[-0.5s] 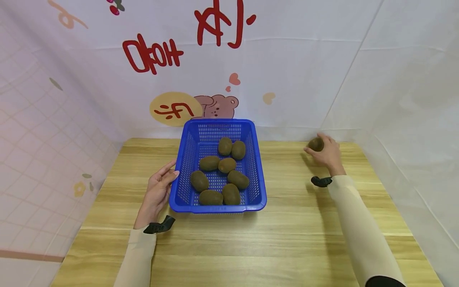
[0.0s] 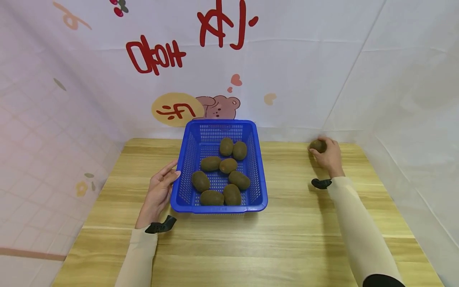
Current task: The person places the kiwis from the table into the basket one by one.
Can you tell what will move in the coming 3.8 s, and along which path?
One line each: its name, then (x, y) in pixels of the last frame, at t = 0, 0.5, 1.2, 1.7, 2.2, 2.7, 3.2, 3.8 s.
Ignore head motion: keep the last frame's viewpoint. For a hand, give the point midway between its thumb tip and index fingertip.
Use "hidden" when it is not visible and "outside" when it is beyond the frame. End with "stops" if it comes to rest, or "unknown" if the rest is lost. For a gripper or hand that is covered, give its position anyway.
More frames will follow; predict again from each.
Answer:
brown kiwi: (318, 146) (317, 147) (308, 148) (301, 147) (289, 145) (274, 145) (255, 150) (229, 163)
right hand: (318, 144) (316, 145) (307, 148) (300, 146) (288, 145) (273, 147) (252, 152) (226, 164)

